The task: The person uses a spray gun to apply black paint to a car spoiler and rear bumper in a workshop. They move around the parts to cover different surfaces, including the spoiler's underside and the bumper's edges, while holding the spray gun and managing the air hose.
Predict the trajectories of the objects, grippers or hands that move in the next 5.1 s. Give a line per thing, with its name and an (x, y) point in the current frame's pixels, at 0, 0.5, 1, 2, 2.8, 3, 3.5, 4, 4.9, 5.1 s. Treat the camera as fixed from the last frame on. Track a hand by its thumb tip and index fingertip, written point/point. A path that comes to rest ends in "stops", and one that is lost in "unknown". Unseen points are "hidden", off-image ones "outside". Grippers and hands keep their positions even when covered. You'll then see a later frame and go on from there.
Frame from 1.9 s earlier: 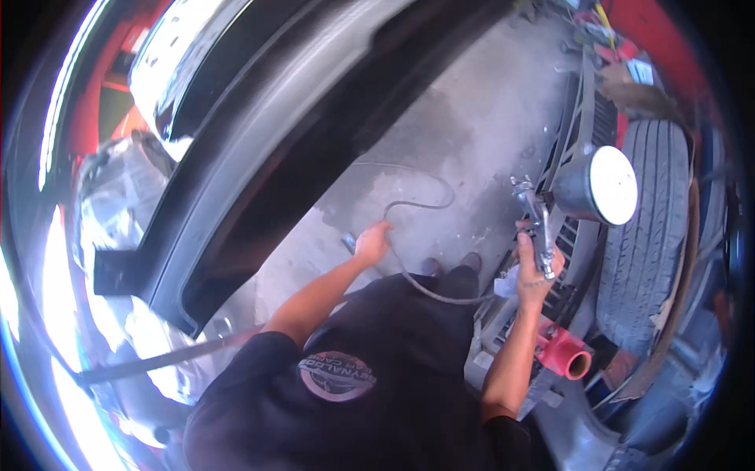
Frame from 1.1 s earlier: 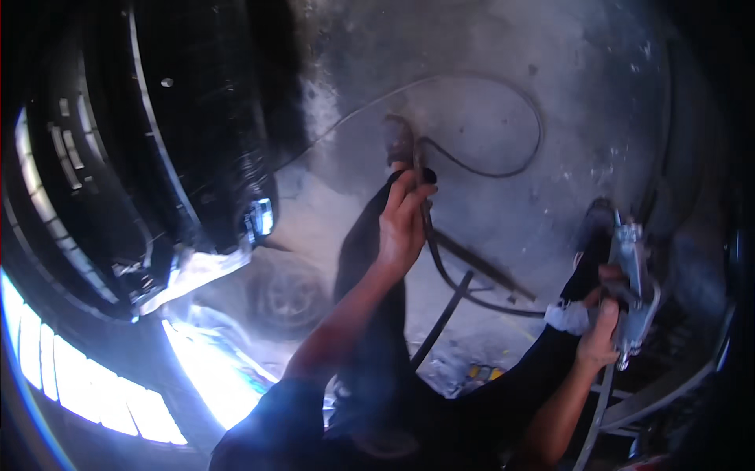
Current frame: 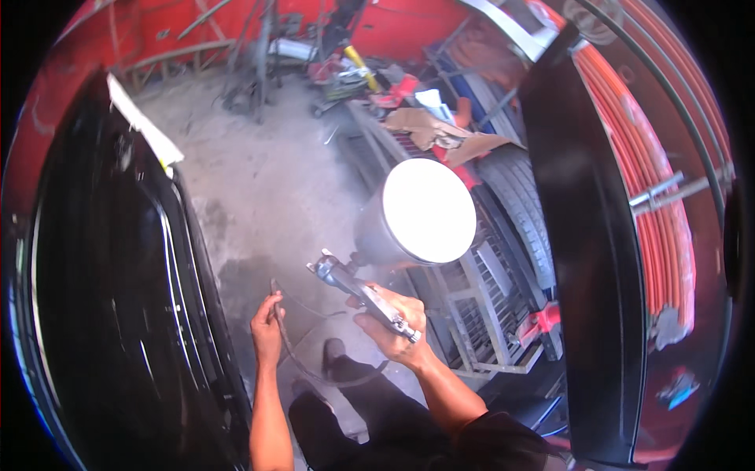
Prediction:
metal spray gun with paint cup: (375, 273) (472, 167) (568, 176) (613, 209) (710, 232) (705, 192) outside outside outside outside
dark air hose: (281, 324) (372, 221) (380, 140) (388, 110) (401, 18) (396, 20) (387, 24) (382, 22) (404, 20) (404, 20)
left hand: (282, 313)/(282, 299) (305, 271)/(308, 262) (331, 220)/(342, 215) (340, 206)/(350, 209) (324, 182)/(333, 192) (329, 181)/(337, 191) (342, 160)/(346, 163) (331, 149)/(329, 155) (325, 117)/(324, 122) (334, 101)/(329, 114)
right hand: (357, 320)/(360, 296) (445, 211)/(458, 179) (518, 155)/(523, 172) (563, 173)/(548, 184) (655, 198)/(626, 236) (654, 163)/(632, 201) outside outside/(518, 17) outside outside

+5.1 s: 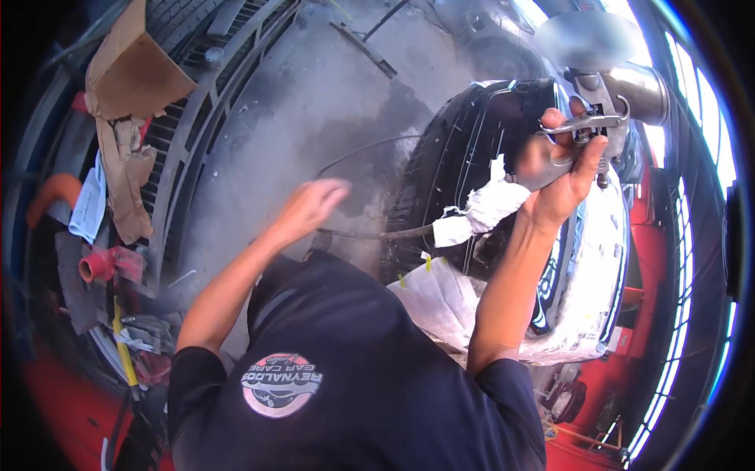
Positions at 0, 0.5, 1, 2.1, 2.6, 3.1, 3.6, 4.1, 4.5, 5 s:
metal spray gun with paint cup: (597, 112) (613, 139) (608, 154) (610, 188) (617, 190) (612, 190) (609, 188) (611, 199) (593, 193) (571, 184)
left hand: (337, 199)/(339, 194) (504, 239)/(506, 214) (512, 236)/(518, 220) (505, 247)/(514, 242) (505, 253)/(517, 247) (509, 252)/(510, 251) (509, 253)/(507, 250) (504, 266)/(504, 263) (497, 259)/(497, 255) (474, 241)/(479, 237)
right hand: (605, 148)/(569, 100) (615, 184)/(586, 130) (620, 208)/(585, 141) (615, 243)/(588, 173) (620, 250)/(597, 173) (613, 247)/(591, 176) (609, 247)/(590, 177) (606, 265)/(587, 198) (594, 253)/(560, 186) (559, 209)/(529, 172)

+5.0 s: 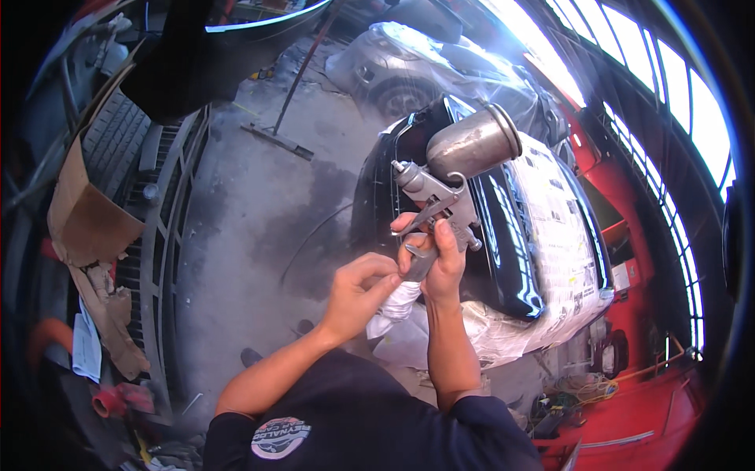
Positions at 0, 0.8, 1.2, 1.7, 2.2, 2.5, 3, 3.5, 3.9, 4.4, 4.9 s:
metal spray gun with paint cup: (452, 192) (432, 191) (434, 194) (414, 193) (261, 231) (304, 211) (149, 255) (325, 136) (238, 159) (351, 236) (205, 255)
dark air hose: (310, 233) (310, 233) (310, 233) (310, 233) (310, 233) (273, 356) (293, 246) (288, 340) (281, 344) (269, 349) (268, 357)
left hand: (396, 279)/(399, 275) (366, 263)/(377, 262) (338, 254)/(339, 238) (259, 378)/(256, 373) (249, 357)/(245, 341) (255, 356)/(259, 334) (256, 379)/(263, 353) (277, 360)/(279, 344) (273, 358)/(271, 345) (257, 356)/(253, 350) (250, 353)/(251, 346)
right hand: (448, 219)/(414, 203) (416, 216)/(402, 198) (422, 211)/(406, 192) (396, 207)/(383, 209) (261, 279)/(254, 282) (274, 244)/(268, 253) (137, 305)/(147, 302) (225, 209)/(245, 203) (208, 240)/(211, 243) (306, 252)/(300, 239) (192, 280)/(207, 257)

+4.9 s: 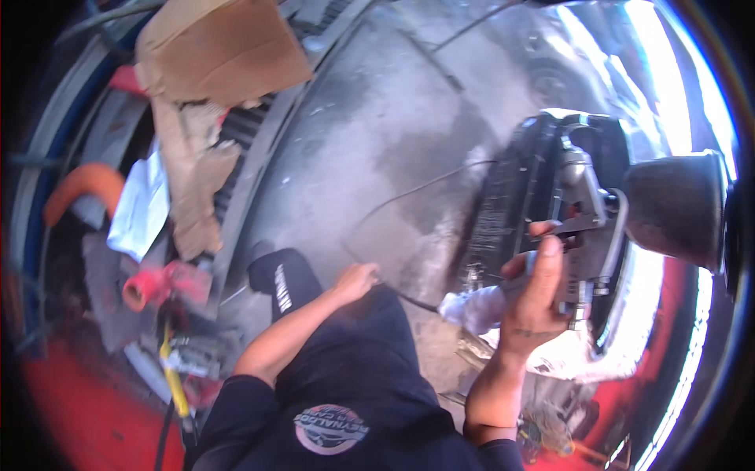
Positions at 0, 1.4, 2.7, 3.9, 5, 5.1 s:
metal spray gun with paint cup: (599, 230) (609, 40) hidden hidden (533, 124) (515, 94)
dark air hose: (393, 290) (394, 289) (395, 279) (395, 324) (341, 226) (343, 217)
left hand: (374, 279)/(377, 271) (395, 291)/(400, 283) (398, 281)/(403, 274) (401, 310)/(408, 301) (357, 238)/(364, 233) (358, 230)/(364, 225)
right hand: (552, 238)/(563, 215) (533, 120)/(581, 84) unknown

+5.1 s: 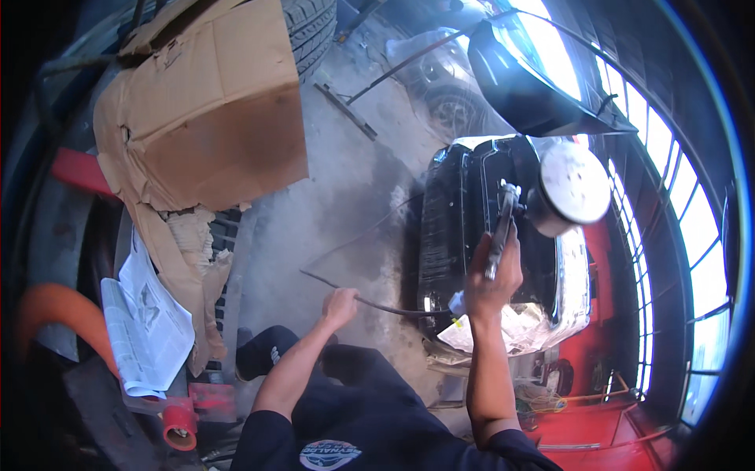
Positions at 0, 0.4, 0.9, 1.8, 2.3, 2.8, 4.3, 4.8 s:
metal spray gun with paint cup: (519, 218) (475, 121) (522, 166) (529, 113) (529, 115) (533, 110) (494, 131) (539, 130)
dark air hose: (369, 303) (367, 287) (374, 303) (381, 291) (377, 291) (382, 289) (387, 314) (386, 299)
left hand: (355, 302)/(357, 296) (356, 295)/(354, 287) (360, 305)/(360, 298) (370, 293)/(369, 286) (365, 293)/(366, 286) (370, 291)/(371, 286) (374, 312)/(377, 306) (373, 303)/(375, 297)
right hand: (485, 240)/(511, 216) (458, 151)/(475, 132) (493, 196)/(507, 176) (508, 134)/(517, 121) (505, 139)/(515, 122) (513, 132)/(520, 119) (492, 169)/(491, 149) (519, 154)/(528, 141)

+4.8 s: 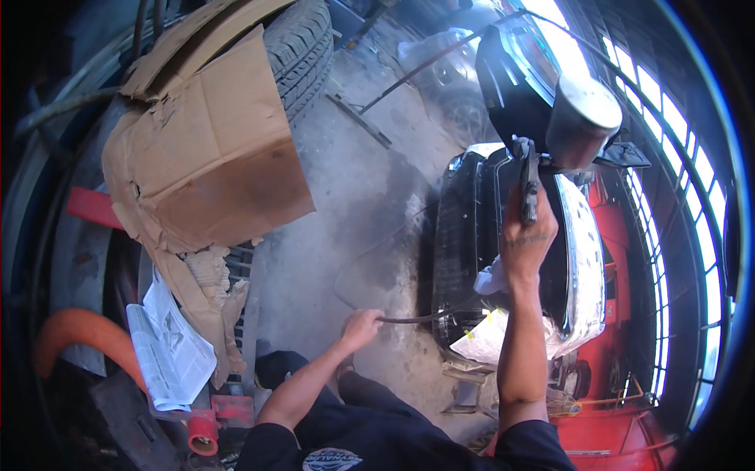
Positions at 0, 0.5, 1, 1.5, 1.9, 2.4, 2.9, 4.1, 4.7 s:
metal spray gun with paint cup: (538, 167) (482, 254) (497, 234) (500, 236) (507, 174) (503, 233) (486, 169) (479, 117) (500, 103)
dark air hose: (393, 320) (353, 338) (350, 331) (366, 343) (393, 303) (374, 333) (388, 282) (420, 224) (431, 193)
left hand: (380, 324)/(383, 318) (341, 338)/(341, 334) (348, 342)/(341, 337) (367, 352)/(358, 350) (397, 319)/(389, 319) (370, 336)/(365, 332) (386, 288)/(383, 283) (426, 232)/(415, 226) (440, 203)/(426, 191)
right hand: (515, 194)/(526, 179) (464, 276)/(465, 264) (490, 241)/(481, 234) (502, 256)/(491, 254) (502, 180)/(489, 184) (504, 256)/(500, 244) (487, 184)/(479, 182) (480, 129)/(474, 124) (497, 105)/(490, 105)

